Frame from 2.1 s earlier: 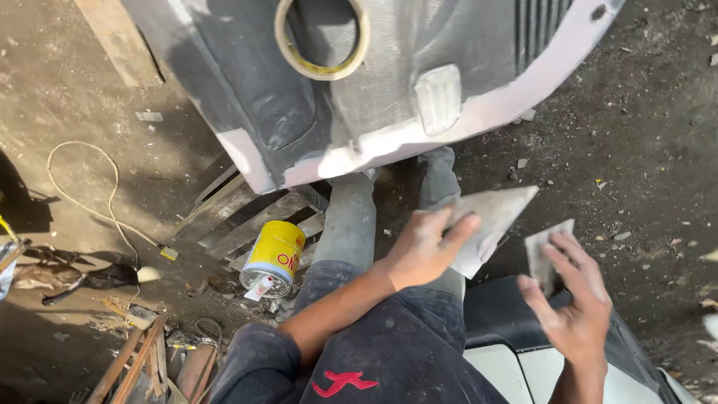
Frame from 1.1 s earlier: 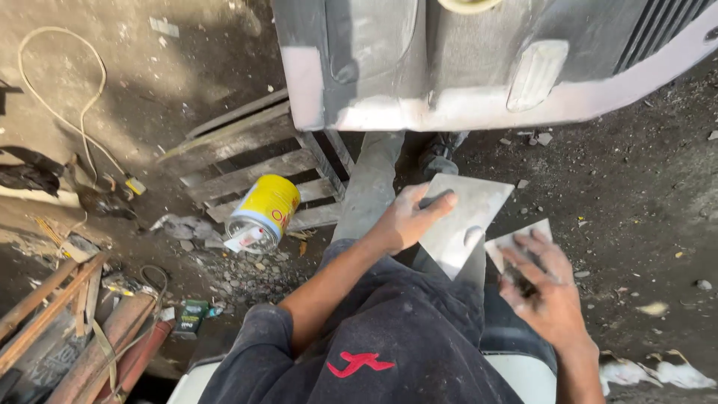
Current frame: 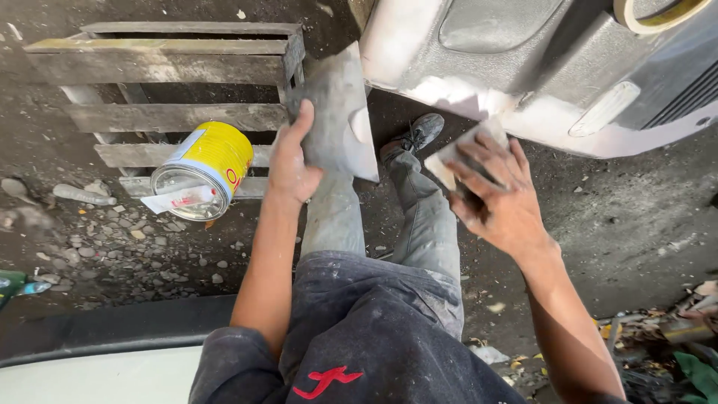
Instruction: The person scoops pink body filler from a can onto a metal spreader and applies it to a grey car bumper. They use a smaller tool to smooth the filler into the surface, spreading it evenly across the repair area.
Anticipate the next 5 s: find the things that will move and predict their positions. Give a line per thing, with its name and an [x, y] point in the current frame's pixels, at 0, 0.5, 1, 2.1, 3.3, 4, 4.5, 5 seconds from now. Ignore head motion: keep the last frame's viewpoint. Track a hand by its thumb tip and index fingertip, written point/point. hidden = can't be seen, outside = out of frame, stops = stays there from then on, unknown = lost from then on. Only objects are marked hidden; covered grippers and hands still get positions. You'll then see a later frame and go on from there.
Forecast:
large metal spreader with filler: [334, 117] [336, 74] [329, 56] [565, 119] outside outside outside outside
small metal scraper: [467, 159] [419, 103] [432, 100] [519, 174] [572, 58] [577, 59] [557, 81] [581, 55]
left hand: [310, 112]/[331, 108] [310, 65]/[335, 61] [298, 49]/[324, 45] [556, 129]/[561, 111] outside outside outside outside
right hand: [448, 200]/[445, 166] [410, 142]/[410, 106] [411, 142]/[407, 109] [506, 191]/[515, 158] [552, 74]/[569, 58] [555, 82]/[574, 59] [540, 102]/[549, 80] [561, 75]/[577, 58]

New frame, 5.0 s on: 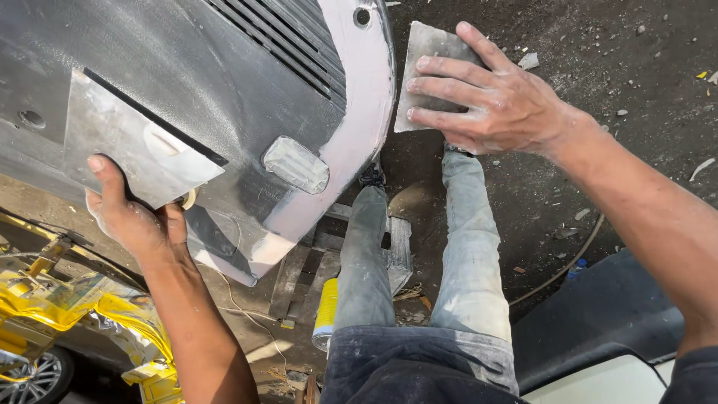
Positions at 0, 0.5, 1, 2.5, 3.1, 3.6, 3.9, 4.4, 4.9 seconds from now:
large metal spreader with filler: [132, 141] [119, 160] [143, 177] [325, 145] outside outside outside outside outside
small metal scraper: [438, 79] [450, 97] [379, 96] [472, 306] outside outside outside outside outside
left hand: [90, 163]/[94, 150] [83, 181]/[91, 165] [111, 188]/[128, 167] [320, 230]/[332, 152] outside outside outside outside outside
right hand: [446, 123]/[415, 116] [441, 151]/[422, 117] [378, 123]/[384, 82] [429, 312]/[401, 243] [68, 61]/outside outside outside outside outside

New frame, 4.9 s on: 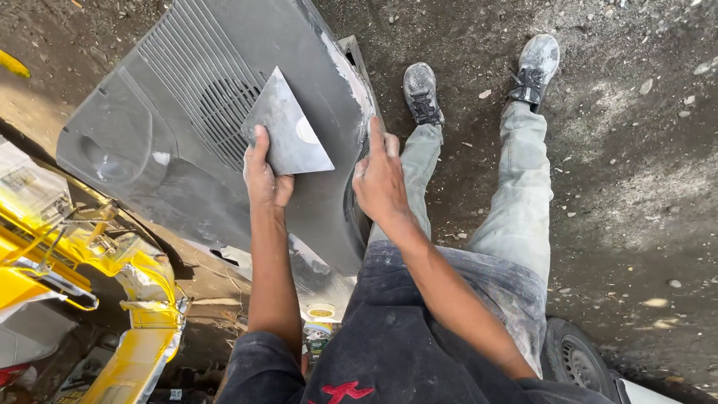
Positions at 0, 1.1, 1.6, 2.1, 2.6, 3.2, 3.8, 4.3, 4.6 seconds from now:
large metal spreader with filler: [285, 130] [246, 139] [249, 142] [250, 148] [248, 148] [254, 143] [261, 137] [293, 143] [297, 146]
small metal scraper: [368, 146] [337, 141] [351, 173] [341, 195] [335, 196] [355, 173] [360, 148] [365, 153] [382, 143]
left hand: [257, 129]/[275, 120] [220, 144]/[237, 129] [224, 144]/[237, 131] [226, 152]/[239, 137] [227, 153]/[235, 137] [230, 148]/[241, 133] [235, 139]/[248, 126] [271, 142]/[284, 134] [275, 143]/[290, 136]
right hand: [367, 163]/[379, 117] [340, 161]/[340, 115] [352, 186]/[346, 149] [350, 204]/[338, 173] [335, 203]/[330, 177] [356, 182]/[351, 157] [361, 165]/[355, 136] [372, 166]/[364, 126] [389, 156]/[385, 116]

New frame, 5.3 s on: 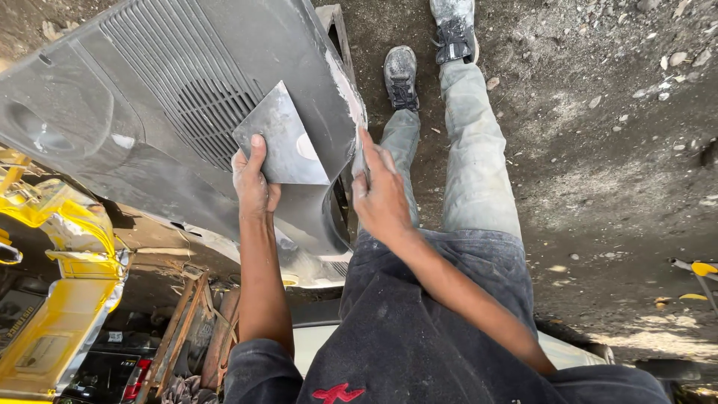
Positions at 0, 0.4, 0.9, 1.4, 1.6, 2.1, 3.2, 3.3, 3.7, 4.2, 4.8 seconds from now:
large metal spreader with filler: [280, 141] [288, 145] [295, 143] [293, 143] [287, 147] [295, 147] [291, 155] [289, 154] [288, 152] [297, 147] [296, 137]
small metal scraper: [360, 155] [378, 136] [399, 136] [370, 140] [361, 151] [347, 129] [365, 107] [354, 113] [375, 117] [376, 99] [357, 90]
left hand: [255, 133]/[264, 135] [264, 138]/[271, 140] [271, 136]/[279, 136] [270, 136]/[276, 141] [266, 141]/[276, 144] [271, 143]/[282, 144] [268, 152]/[278, 152] [266, 152]/[277, 153] [265, 151]/[275, 155] [274, 145]/[279, 153] [273, 136]/[281, 144]
right hand: [364, 174]/[364, 126] [381, 149]/[374, 101] [405, 155]/[396, 104] [370, 168]/[367, 110] [369, 178]/[352, 123] [354, 166]/[344, 102] [374, 134]/[348, 76] [368, 138]/[344, 77] [390, 142]/[365, 89] [388, 119]/[363, 66] [357, 122]/[360, 59]

